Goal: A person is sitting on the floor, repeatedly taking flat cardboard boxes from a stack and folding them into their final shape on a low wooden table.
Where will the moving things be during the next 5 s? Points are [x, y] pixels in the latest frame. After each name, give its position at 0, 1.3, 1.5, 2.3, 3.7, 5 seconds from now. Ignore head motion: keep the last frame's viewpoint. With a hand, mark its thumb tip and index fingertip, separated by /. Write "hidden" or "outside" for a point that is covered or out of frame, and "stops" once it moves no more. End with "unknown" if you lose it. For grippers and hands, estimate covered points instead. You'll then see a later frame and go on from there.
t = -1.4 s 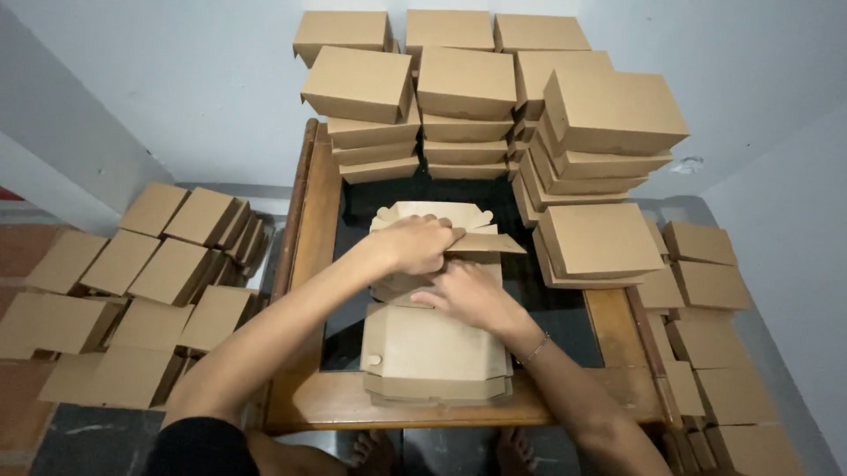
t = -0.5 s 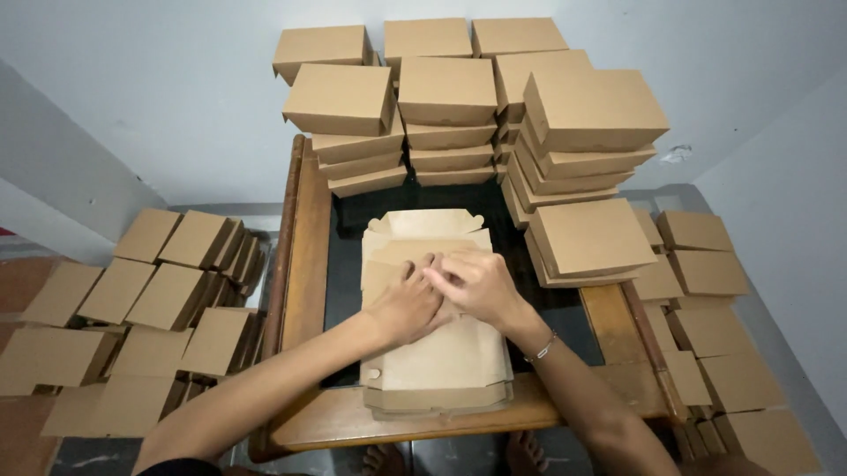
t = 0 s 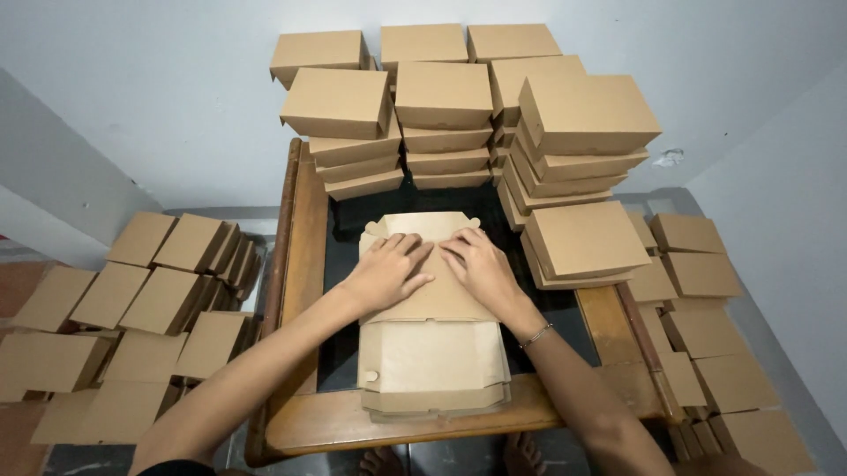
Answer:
left hand: [430, 277]/[430, 248] [464, 339]/[477, 294] [462, 340]/[476, 294] [463, 331]/[472, 287] [443, 294]/[440, 242] [453, 297]/[444, 244]
right hand: [443, 255]/[442, 250] [439, 255]/[449, 254] [431, 252]/[446, 249] [434, 251]/[436, 248] [461, 260]/[460, 257] [457, 259]/[456, 258]

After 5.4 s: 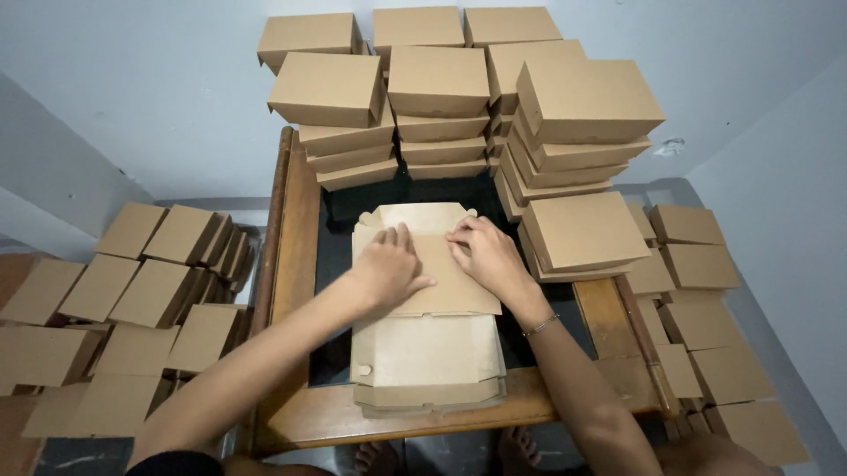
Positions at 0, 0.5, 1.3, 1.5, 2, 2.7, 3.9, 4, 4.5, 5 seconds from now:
flat brown cardboard box blank: [430, 275] [430, 276] [427, 277] [427, 277] [429, 276] [438, 233] [420, 302] [425, 310] [431, 304] [435, 308]
left hand: [433, 284]/[410, 252] [432, 281]/[417, 248] [415, 259]/[426, 236] [392, 259]/[402, 240] [396, 259]/[398, 245] [398, 205]/[407, 193] [332, 151]/[410, 196] [404, 207]/[415, 206] [429, 280]/[412, 232] [479, 303]/[458, 231]
right hand: [451, 248]/[449, 246] [455, 247]/[453, 246] [459, 247]/[461, 249] [458, 247]/[461, 250] [456, 244]/[459, 240] [515, 201]/[462, 206] [444, 240]/[441, 230] [436, 233]/[436, 224] [413, 270]/[406, 234] [450, 266]/[449, 229]

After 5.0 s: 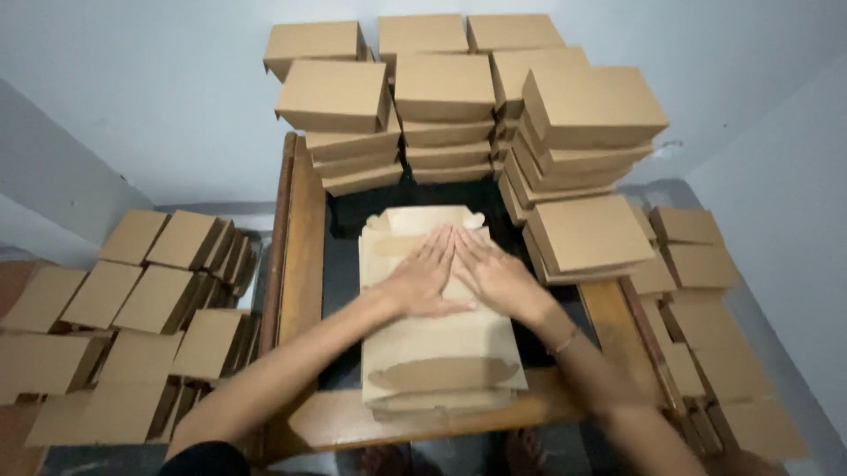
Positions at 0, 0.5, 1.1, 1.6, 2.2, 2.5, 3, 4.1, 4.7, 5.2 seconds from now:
flat brown cardboard box blank: [437, 315] [438, 313] [442, 315] [442, 285] [449, 262] [452, 267] [462, 273] [462, 275] [465, 270] [456, 260]
left hand: [481, 310]/[459, 237] [431, 304]/[414, 238] [433, 269]/[416, 238] [390, 223]/[392, 228] [386, 275]/[381, 280] [406, 286]/[401, 280] [406, 349]/[403, 294] [385, 334]/[385, 296] [391, 337]/[391, 305] [405, 308]/[398, 292]
right hand: [451, 272]/[450, 235] [426, 284]/[416, 245] [473, 269]/[479, 238] [471, 276]/[496, 229] [459, 208]/[464, 206] [414, 254]/[427, 234] [412, 322]/[410, 300] [409, 357]/[390, 328] [420, 329]/[419, 326] [433, 304]/[429, 291]

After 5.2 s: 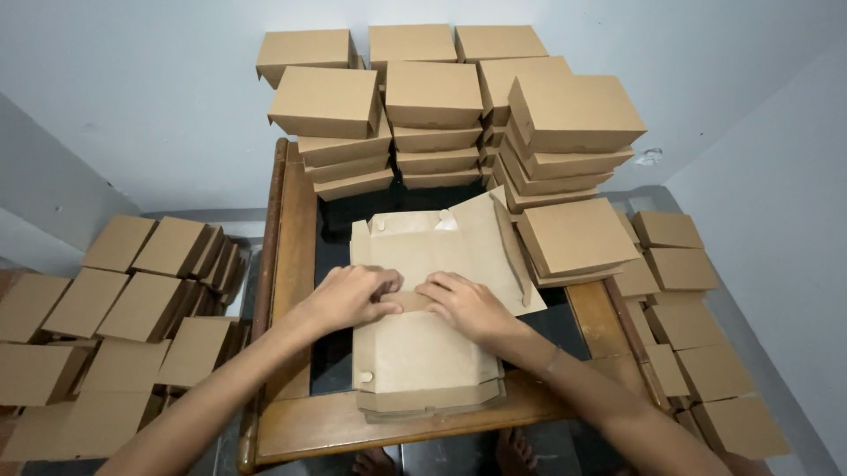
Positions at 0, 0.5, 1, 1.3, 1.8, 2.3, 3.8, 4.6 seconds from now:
flat brown cardboard box blank: [447, 264] [446, 266] [444, 269] [449, 264] [426, 264] [418, 266] [413, 272] [391, 278]
left hand: [398, 312]/[391, 296] [402, 315]/[395, 312] [421, 340]/[398, 311] [445, 327]/[440, 297] [395, 302]/[390, 305] [397, 307]/[396, 304] [421, 307]/[412, 281] [393, 305]/[386, 304]
right hand: [425, 308]/[422, 295] [418, 345]/[408, 316] [447, 335]/[433, 309] [452, 326]/[439, 304] [434, 328]/[428, 304] [432, 321]/[428, 315] [431, 311]/[437, 287] [458, 348]/[437, 291]

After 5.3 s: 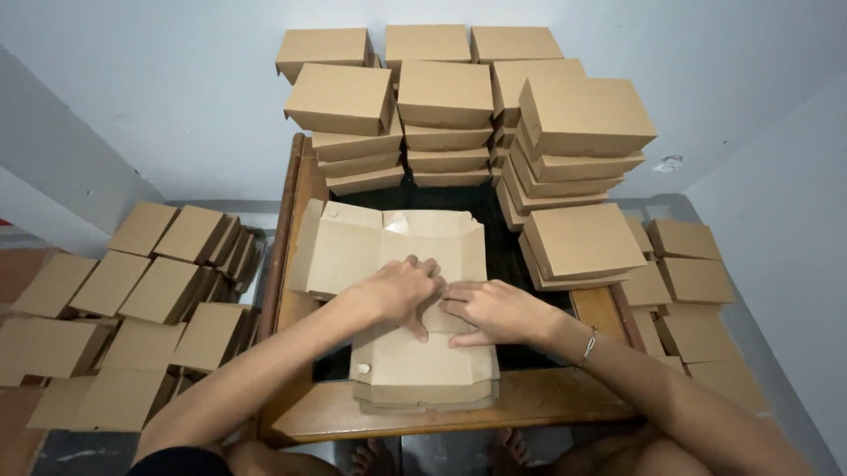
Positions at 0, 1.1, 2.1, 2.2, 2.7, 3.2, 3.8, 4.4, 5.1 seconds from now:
flat brown cardboard box blank: [397, 264] [397, 266] [396, 266] [397, 265] [396, 267] [393, 264] [391, 266] [375, 271] [368, 280]
left hand: [422, 339]/[428, 296] [420, 295]/[411, 277] [418, 311]/[409, 274] [419, 312]/[407, 270] [456, 311]/[444, 279] [420, 306]/[406, 271] [459, 304]/[451, 284] [455, 305]/[444, 305] [441, 285]/[441, 294]
right hand: [448, 346]/[453, 313] [461, 307]/[463, 296] [475, 346]/[461, 311] [471, 351]/[455, 309] [482, 341]/[465, 312] [461, 347]/[440, 312] [471, 323]/[467, 314] [456, 307]/[459, 311] [455, 315]/[467, 309]

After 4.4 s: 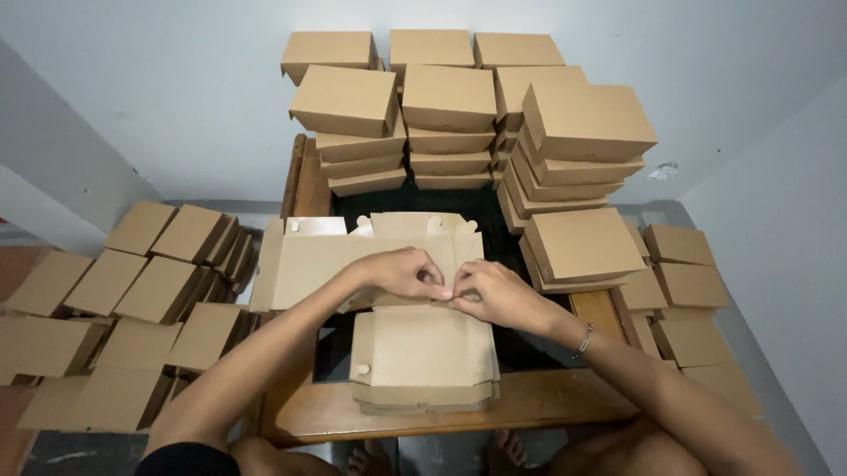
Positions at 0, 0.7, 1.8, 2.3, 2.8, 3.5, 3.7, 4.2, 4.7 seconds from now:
flat brown cardboard box blank: [373, 267] [366, 276] [368, 272] [369, 272] [371, 267] [402, 247] [409, 235] [472, 258] [462, 279]
left hand: [451, 301]/[440, 301] [438, 282]/[438, 291] [426, 299]/[432, 292] [433, 301]/[434, 293] [425, 330]/[426, 304] [450, 228]/[447, 235] [472, 261]/[482, 223] [395, 238]/[390, 238] [391, 262]/[368, 241]
right hand: [452, 303]/[456, 307] [451, 312]/[464, 306] [442, 319]/[463, 299] [445, 318]/[466, 298] [462, 311]/[468, 296] [405, 317]/[420, 241] [442, 261]/[442, 230] [509, 215]/[503, 206] [439, 315]/[427, 303]

